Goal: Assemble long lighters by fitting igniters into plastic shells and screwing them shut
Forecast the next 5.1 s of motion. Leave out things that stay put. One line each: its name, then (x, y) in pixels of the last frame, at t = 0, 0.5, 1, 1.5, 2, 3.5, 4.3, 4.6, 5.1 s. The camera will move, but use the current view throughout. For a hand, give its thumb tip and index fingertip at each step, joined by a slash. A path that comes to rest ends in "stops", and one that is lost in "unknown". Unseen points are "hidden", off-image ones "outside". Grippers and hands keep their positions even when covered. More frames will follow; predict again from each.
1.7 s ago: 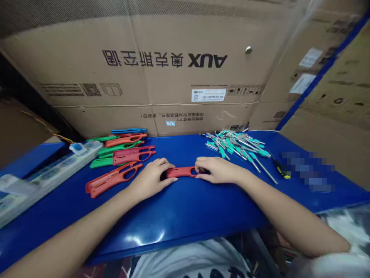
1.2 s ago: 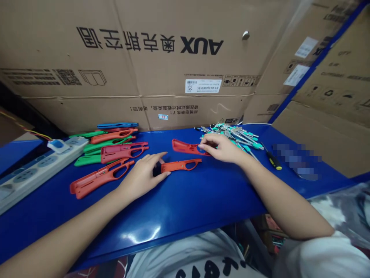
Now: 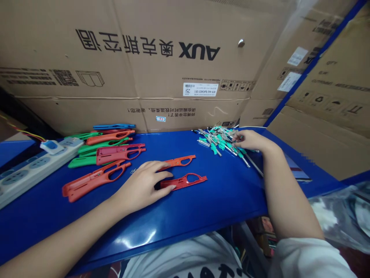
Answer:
red lighter shell half: (182, 182) (182, 178) (169, 173) (174, 174) stops
metal igniter tube with wires: hidden (236, 130) (191, 153) (192, 161) (189, 160) (187, 167) (183, 171) (183, 173) (183, 175)
green plastic trigger: hidden hidden (180, 171) (174, 177) (173, 179) (180, 186) stops
left hand: (174, 186)/(174, 178) (173, 184)/(176, 178) (167, 174)/(165, 159) (178, 182)/(182, 175) (176, 186)/(175, 167) (172, 169)/(181, 179) (167, 175)/(172, 175) (168, 180)/(172, 174) (170, 181)/(172, 180)
right hand: (235, 145)/(234, 143) (229, 131)/(229, 131) (194, 156)/(189, 154) (195, 165)/(188, 161) (192, 164)/(186, 160) (192, 169)/(188, 166) (186, 174)/(184, 170) (185, 175)/(182, 171) (184, 178)/(182, 174)

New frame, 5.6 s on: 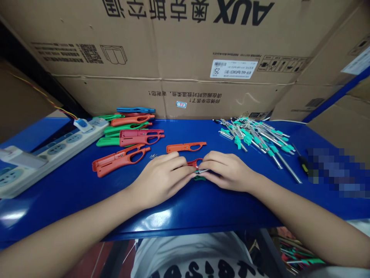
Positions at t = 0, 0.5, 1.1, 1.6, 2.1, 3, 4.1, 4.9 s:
metal igniter tube with wires: (202, 171) (199, 169) (201, 170) (202, 169) (199, 171) (210, 154) (218, 165) (223, 164)
left hand: (193, 175)/(195, 172) (194, 175)/(197, 171) (193, 176)/(197, 171) (193, 174)/(197, 170) (194, 174)/(195, 175) (190, 164)/(192, 151) (194, 162)/(198, 163) (194, 166)/(199, 165)
right hand: (203, 174)/(200, 171) (206, 171)/(197, 165) (203, 175)/(202, 171) (204, 174)/(197, 170) (202, 175)/(196, 171) (217, 159)/(207, 156) (217, 167)/(217, 164) (218, 167)/(219, 168)

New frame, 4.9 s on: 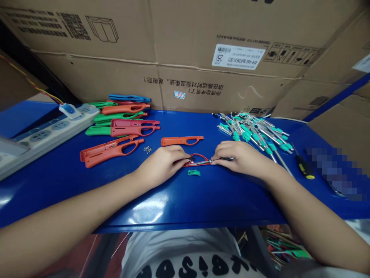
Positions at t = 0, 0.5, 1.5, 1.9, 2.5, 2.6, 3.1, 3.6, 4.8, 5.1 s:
metal igniter tube with wires: (219, 160) (216, 161) (214, 161) (215, 162) (214, 160) (214, 159) (210, 160) (211, 160) (218, 159) (218, 159)
green plastic trigger: (194, 172) (194, 172) (194, 172) (194, 172) (194, 172) (194, 172) (194, 172) (194, 172) (195, 163) (203, 147)
left hand: (189, 160)/(194, 160) (189, 160)/(194, 160) (182, 168)/(190, 160) (181, 171)/(188, 159) (186, 167)/(194, 159) (186, 166)/(194, 159) (186, 165)/(195, 158) (187, 166)/(191, 162) (178, 167)/(192, 165) (176, 167)/(193, 164)
right hand: (213, 162)/(214, 164) (209, 165)/(208, 162) (208, 168)/(208, 165) (208, 169)/(208, 166) (205, 162)/(211, 165) (205, 162)/(206, 161) (204, 165)/(200, 159) (206, 168)/(199, 160) (201, 166)/(200, 164) (206, 149)/(208, 151)

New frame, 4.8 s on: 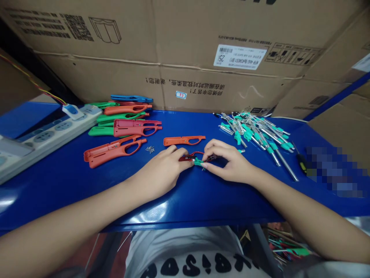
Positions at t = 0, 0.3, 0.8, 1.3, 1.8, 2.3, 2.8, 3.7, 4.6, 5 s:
red lighter shell half: (188, 159) (189, 159) (190, 160) (190, 159) (197, 158) (194, 160) (195, 160) (187, 162) stops
green plastic trigger: (198, 162) (205, 147) (214, 139) (215, 144) (216, 143) (216, 145) (217, 146) (199, 161) (197, 161) (196, 162)
left hand: (181, 166)/(194, 164) (179, 167)/(196, 164) (182, 166)/(199, 164) (184, 168)/(202, 160) (195, 178)/(209, 173) (197, 170)/(194, 166) (194, 170)/(192, 170) (191, 168)/(192, 161) stops
right hand: (204, 165)/(204, 163) (209, 148)/(210, 150) (217, 138)/(218, 141) (215, 148)/(215, 144) (220, 143)/(216, 142) (214, 142)/(217, 143) (218, 143)/(222, 143) (207, 162)/(204, 162) (206, 163)/(203, 165) (207, 164)/(203, 167)

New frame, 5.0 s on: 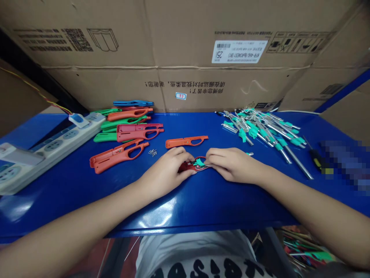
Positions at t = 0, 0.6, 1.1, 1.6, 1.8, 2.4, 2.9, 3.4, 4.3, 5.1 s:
red lighter shell half: (189, 166) (189, 167) (192, 166) (192, 165) (192, 165) (194, 165) (195, 165) (195, 164) (199, 165) (204, 170)
metal igniter tube with wires: (225, 160) (225, 160) (225, 160) (225, 160) (225, 160) (226, 164) (226, 165) (224, 166) (237, 164) (237, 164)
green plastic trigger: (199, 163) (200, 164) (202, 165) (203, 165) (203, 165) (201, 165) (202, 163) (201, 163) (202, 164) (208, 168)
left hand: (195, 170)/(196, 164) (194, 171)/(198, 162) (193, 164)/(196, 167) (196, 167)/(197, 166) (195, 166)/(196, 167) (193, 164)/(197, 162) (189, 173)/(197, 168) (191, 171)/(200, 170) (193, 171)/(200, 169) (190, 172)/(204, 152)
right hand: (211, 165)/(207, 168) (206, 167)/(202, 154) (206, 169)/(200, 160) (207, 170)/(200, 159) (215, 172)/(205, 157) (219, 169)/(221, 169) (217, 170)/(214, 167) (216, 173)/(215, 170) (251, 128)/(244, 125) (247, 130)/(244, 130)

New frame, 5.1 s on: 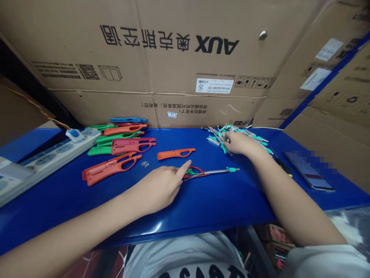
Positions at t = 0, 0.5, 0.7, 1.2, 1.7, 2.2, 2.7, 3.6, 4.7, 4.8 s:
red lighter shell half: (188, 174) (188, 171) (187, 171) (181, 171) stops
clear lighter fuel tank: hidden hidden (221, 140) (197, 140) (170, 158) (179, 160) (182, 164) (184, 167) stops
left hand: (179, 180)/(191, 162) (183, 181)/(190, 156) (183, 181)/(190, 158) (185, 165)/(186, 154) (175, 151)/(177, 156) (184, 160)/(184, 164) (187, 163)/(186, 161) (187, 166)/(187, 166) stops
right hand: (227, 143)/(225, 144) (218, 144)/(221, 139) (216, 143)/(218, 142) (199, 146)/(203, 146) (194, 185)/(191, 180) (188, 169)/(190, 169) (189, 166)/(189, 166) (190, 165)/(191, 166) (186, 167)/(192, 167) (187, 168)/(192, 168)

